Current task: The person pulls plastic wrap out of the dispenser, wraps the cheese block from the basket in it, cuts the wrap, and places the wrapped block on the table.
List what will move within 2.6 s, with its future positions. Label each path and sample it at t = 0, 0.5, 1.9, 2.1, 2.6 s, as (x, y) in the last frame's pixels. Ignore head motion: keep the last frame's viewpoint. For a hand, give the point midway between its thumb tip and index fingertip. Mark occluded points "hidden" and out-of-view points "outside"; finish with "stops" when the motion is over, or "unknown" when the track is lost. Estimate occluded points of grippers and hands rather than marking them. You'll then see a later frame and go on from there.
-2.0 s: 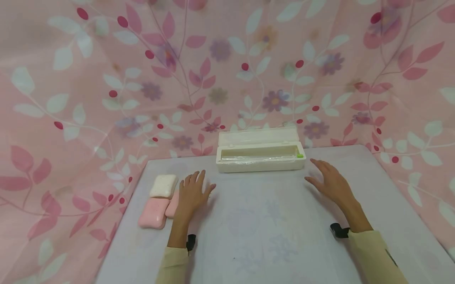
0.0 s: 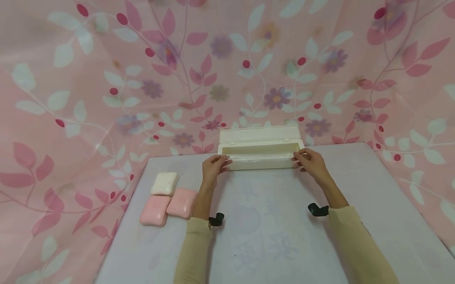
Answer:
clear plastic wrap sheet: (262, 159) (261, 157) (262, 147) (262, 145) (264, 143)
left hand: (225, 157) (224, 157) (220, 145) (220, 143) (215, 138)
right hand: (294, 155) (296, 152) (304, 135) (306, 133) (313, 124)

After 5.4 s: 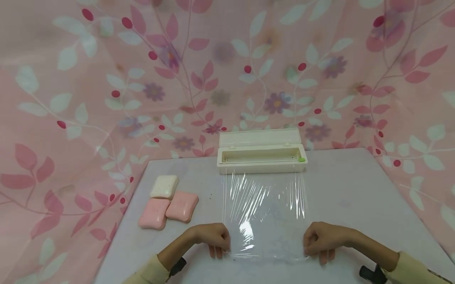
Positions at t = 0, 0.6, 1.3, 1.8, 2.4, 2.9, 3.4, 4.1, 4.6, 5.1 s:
pink cheese block: (182, 207) (182, 207) (182, 207) (182, 207) (182, 207) (184, 208) (223, 204) (262, 213) (263, 218) (263, 219)
left hand: (226, 253) (227, 253) (226, 250) (195, 211) (183, 206) (184, 207) (224, 208) (265, 217) (266, 222) (267, 223)
right hand: (309, 256) (303, 253) stops

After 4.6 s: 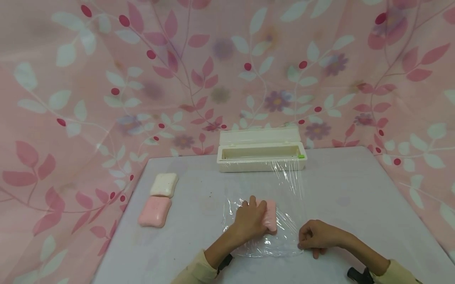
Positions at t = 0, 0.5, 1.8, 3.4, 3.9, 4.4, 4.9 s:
pink cheese block: (263, 216) (263, 217) (262, 213) (262, 213) (262, 211) (262, 211) (265, 198)
clear plastic wrap sheet: (264, 208) (265, 208) (265, 208) (264, 198) (263, 198) (263, 198) (265, 190)
left hand: (266, 220) (267, 221) (229, 250) (229, 210) (248, 221) (253, 221) (256, 203)
right hand: (301, 249) (301, 249) (301, 248) (301, 209) (271, 217) (271, 219) (275, 199)

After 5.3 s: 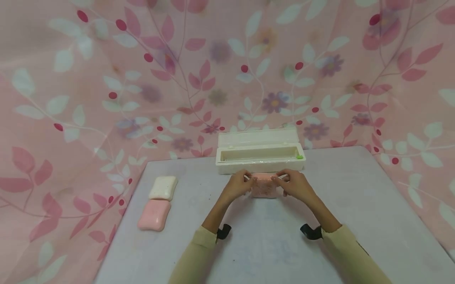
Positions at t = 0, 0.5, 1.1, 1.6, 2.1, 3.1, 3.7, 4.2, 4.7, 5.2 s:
green slide cutter: (299, 156) (299, 156) (299, 156) (299, 156) (299, 156) (299, 156) (300, 158) (290, 158) (222, 163) (220, 162)
left hand: (253, 179) (249, 171) (249, 170) (248, 171) (248, 171) (288, 153) (301, 158) (289, 158) (222, 162) (217, 163)
right hand: (273, 179) (269, 167) (275, 165) (295, 158) (296, 157) stops

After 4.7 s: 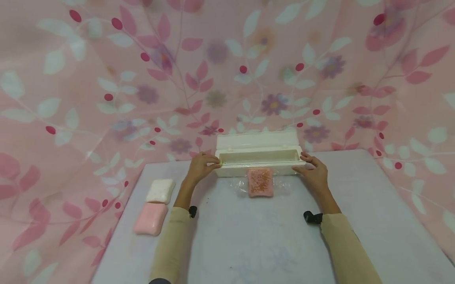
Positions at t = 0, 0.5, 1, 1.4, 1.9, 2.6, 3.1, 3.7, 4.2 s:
left hand: (220, 165) (215, 166) (214, 166) (220, 169) (221, 170) (229, 175) (232, 176) (231, 175) (242, 179)
right hand: (297, 163) (297, 164) (298, 165) (297, 165) (298, 163) (298, 168) (293, 166) (290, 169) (279, 178)

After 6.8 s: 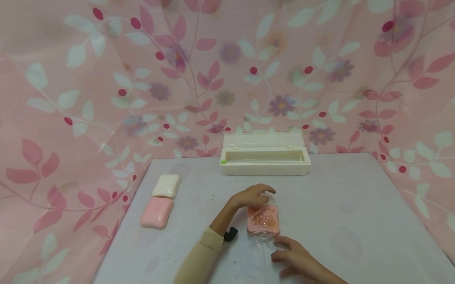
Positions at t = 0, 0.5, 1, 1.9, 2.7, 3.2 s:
left hand: (270, 197) (259, 219) (257, 249) (255, 243) (254, 232) (253, 232)
right hand: (272, 249) (281, 232) (269, 245) (269, 245) (268, 238) (266, 239)

